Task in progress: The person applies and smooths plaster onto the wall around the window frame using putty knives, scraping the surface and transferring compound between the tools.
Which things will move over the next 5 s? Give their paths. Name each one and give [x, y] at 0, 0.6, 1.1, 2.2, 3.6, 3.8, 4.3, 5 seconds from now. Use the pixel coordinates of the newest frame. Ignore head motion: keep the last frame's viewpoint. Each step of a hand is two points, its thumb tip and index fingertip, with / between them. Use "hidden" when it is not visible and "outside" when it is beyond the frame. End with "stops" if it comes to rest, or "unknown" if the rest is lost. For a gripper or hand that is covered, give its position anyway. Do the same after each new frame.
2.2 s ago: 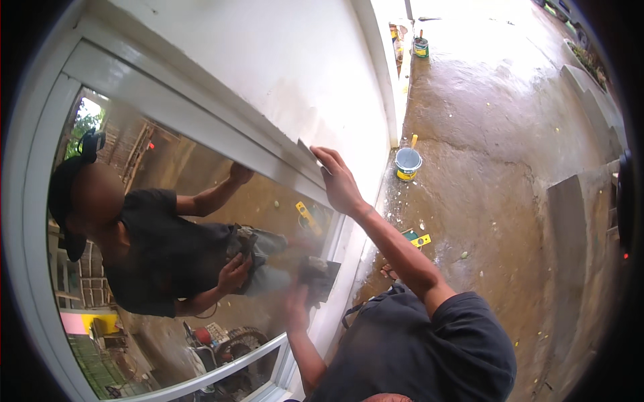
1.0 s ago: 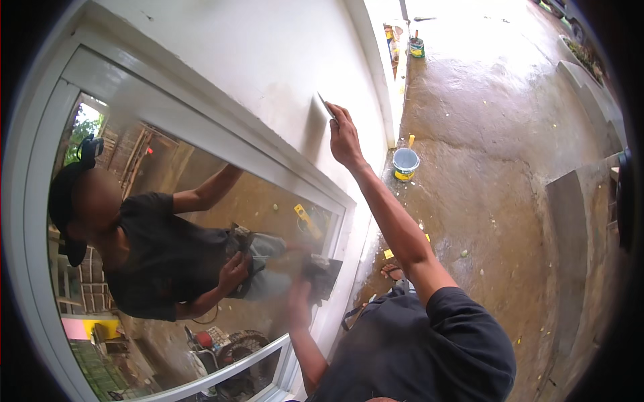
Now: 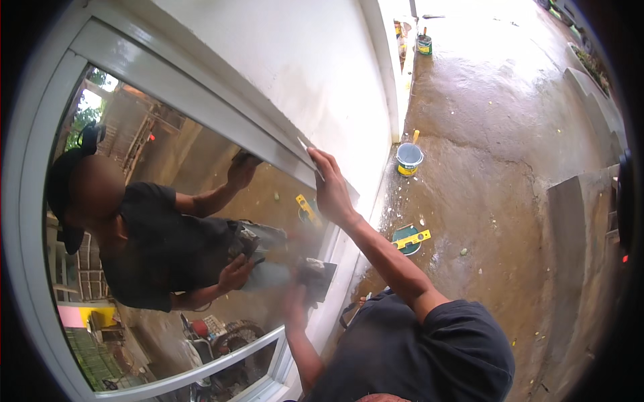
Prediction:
metal putty blade: [310, 157] [301, 133] [314, 107] [340, 88] [309, 92] [315, 104] [292, 127] [339, 239]
metal putty blade with plaster: [316, 279] [315, 281] [315, 285] [316, 285] [313, 284] [315, 276] [315, 273] [312, 242]
left hand: [302, 287]/[304, 282] [302, 291]/[303, 285] [302, 292]/[303, 285] [302, 293]/[304, 288] [300, 291]/[301, 286] [298, 285]/[299, 281] [297, 282]/[299, 278] [296, 250]/[303, 237]
right hand: [324, 166]/[315, 144] [316, 148]/[308, 121] [327, 123]/[320, 102] [347, 101]/[342, 85] [326, 103]/[318, 83] [329, 122]/[318, 99] [309, 142]/[292, 120] [362, 249]/[340, 243]

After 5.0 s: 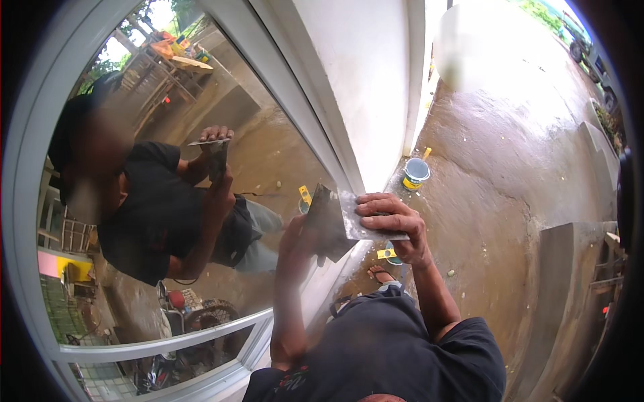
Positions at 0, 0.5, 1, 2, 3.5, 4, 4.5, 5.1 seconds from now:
metal putty blade: [364, 218] [397, 189] [376, 216] [402, 176] [346, 70] [355, 56] [330, 97] [342, 84]
metal putty blade with plaster: [327, 223] [331, 234] [335, 221] [339, 226] [303, 245] [308, 249] [311, 248] [302, 259]
left hand: [310, 228]/[317, 217] [308, 241]/[311, 227] [306, 230]/[312, 217] [321, 241]/[323, 230] [285, 256]/[285, 251] [290, 257]/[292, 252] [291, 256]/[294, 249] [286, 267]/[283, 263]
right hand: [385, 231]/[365, 222] [405, 206]/[405, 185] [385, 219]/[370, 206] [417, 174]/[412, 171] [349, 100]/[348, 74] [364, 70]/[359, 53] [343, 117]/[337, 89] [347, 110]/[349, 80]

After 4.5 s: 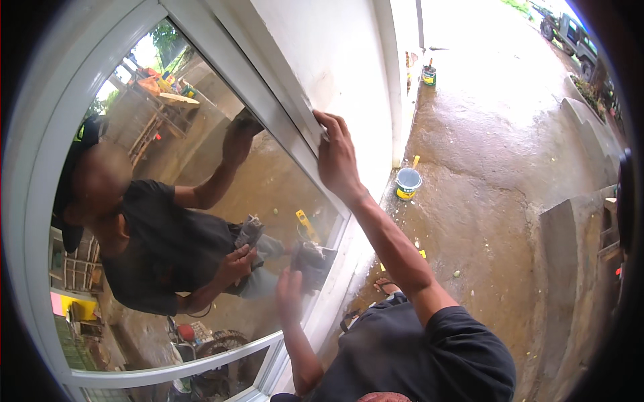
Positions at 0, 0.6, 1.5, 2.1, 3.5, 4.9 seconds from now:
metal putty blade: [316, 119] [326, 105] [321, 108] [340, 76] [353, 97] [321, 150]
metal putty blade with plaster: [314, 265] [307, 278] [315, 277] [313, 284] [311, 281] [317, 276]
left hand: [296, 275]/[298, 269] [292, 287]/[288, 284] [297, 285]/[295, 281] [293, 291]/[295, 287] [296, 287]/[293, 281] [299, 283]/[297, 278]
right hand: [330, 136]/[321, 111] [333, 129]/[332, 101] [327, 134]/[327, 104] [348, 94]/[344, 76] [357, 119]/[354, 95] [333, 169]/[330, 138]

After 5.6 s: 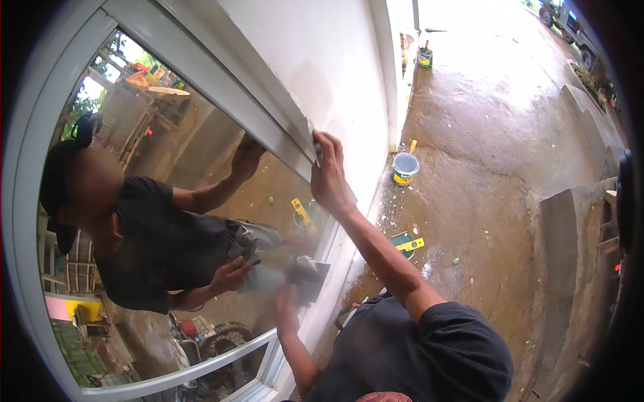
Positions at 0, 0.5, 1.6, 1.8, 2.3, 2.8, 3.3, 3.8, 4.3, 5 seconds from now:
metal putty blade: [314, 141] [326, 126] [317, 153] [342, 132] [338, 140] [306, 141] [309, 95] [333, 58] [332, 144] [356, 243]
metal putty blade with plaster: [309, 279] [309, 281] [311, 280] [309, 279] [311, 274] [313, 271] [310, 276] [311, 278] [315, 268] [328, 257]
left hand: [291, 288]/[291, 283] [292, 290]/[292, 284] [292, 289]/[290, 282] [290, 288]/[290, 282] [294, 282]/[291, 279] [294, 281]/[292, 276] [291, 285]/[292, 279] [292, 286]/[293, 280] [296, 277]/[298, 270] [314, 270]/[315, 258]
right hand: [328, 158]/[320, 129] [334, 149]/[330, 119] [323, 170]/[318, 147] [343, 154]/[343, 123] [341, 158]/[336, 123] [323, 162]/[313, 127] [321, 123]/[315, 88] [341, 80]/[337, 53] [346, 175]/[340, 140] [374, 244]/[352, 245]

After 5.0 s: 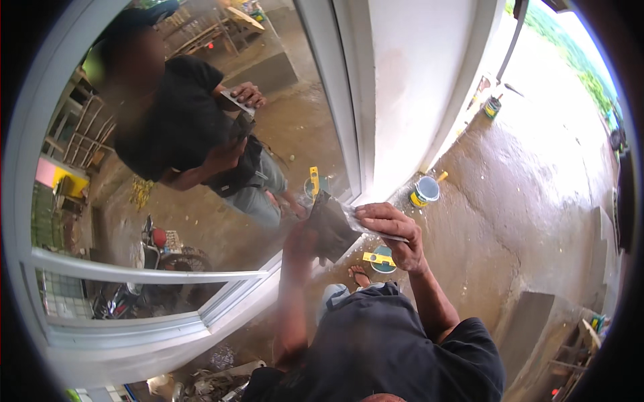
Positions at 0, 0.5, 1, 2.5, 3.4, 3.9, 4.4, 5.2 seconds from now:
metal putty blade: [367, 223] [383, 231] [421, 251] [475, 137] [456, 116] [460, 139] [479, 12] hidden
metal putty blade with plaster: [331, 226] [317, 286] [376, 262] [460, 169] [444, 191] [447, 152] [451, 179] [438, 178]
left hand: [313, 231]/[318, 221] [299, 300]/[301, 286] [362, 281]/[358, 270] [456, 187]/[442, 178] [445, 210]/[436, 205] [452, 167]/[439, 165] [455, 193]/[440, 192] [435, 196]/[427, 189]
right hand: [381, 233]/[365, 222] [397, 245]/[388, 231] [435, 256]/[430, 244] [489, 142]/[478, 143] [464, 109]/[455, 106] [467, 138]/[460, 134] [489, 22]/[480, 10] unknown

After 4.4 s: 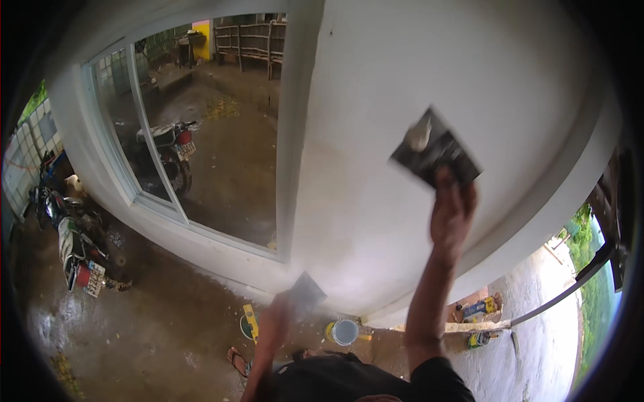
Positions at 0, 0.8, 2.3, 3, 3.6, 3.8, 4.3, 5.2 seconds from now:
metal putty blade: [435, 154] hidden [364, 47] [369, 122] [363, 6] [348, 90] [350, 38] [348, 5]
metal putty blade with plaster: [304, 294] [300, 284] [304, 297] [305, 294] [316, 264] [307, 160] [292, 216] [307, 224]
left hand: [291, 302]/[287, 291] [279, 287]/[286, 282] [286, 296]/[293, 294] [289, 294]/[296, 293] [294, 262]/[303, 260] [280, 170]/[291, 165] [271, 217]/[281, 212] [285, 225]/[293, 222]
right hand: [440, 172]/[439, 154] [376, 4]/outside [383, 70]/[369, 48] [380, 131]/[369, 108] [382, 21]/[356, 0] [365, 103]/[346, 77] [365, 57]/[350, 34] [371, 13]/[340, 9]

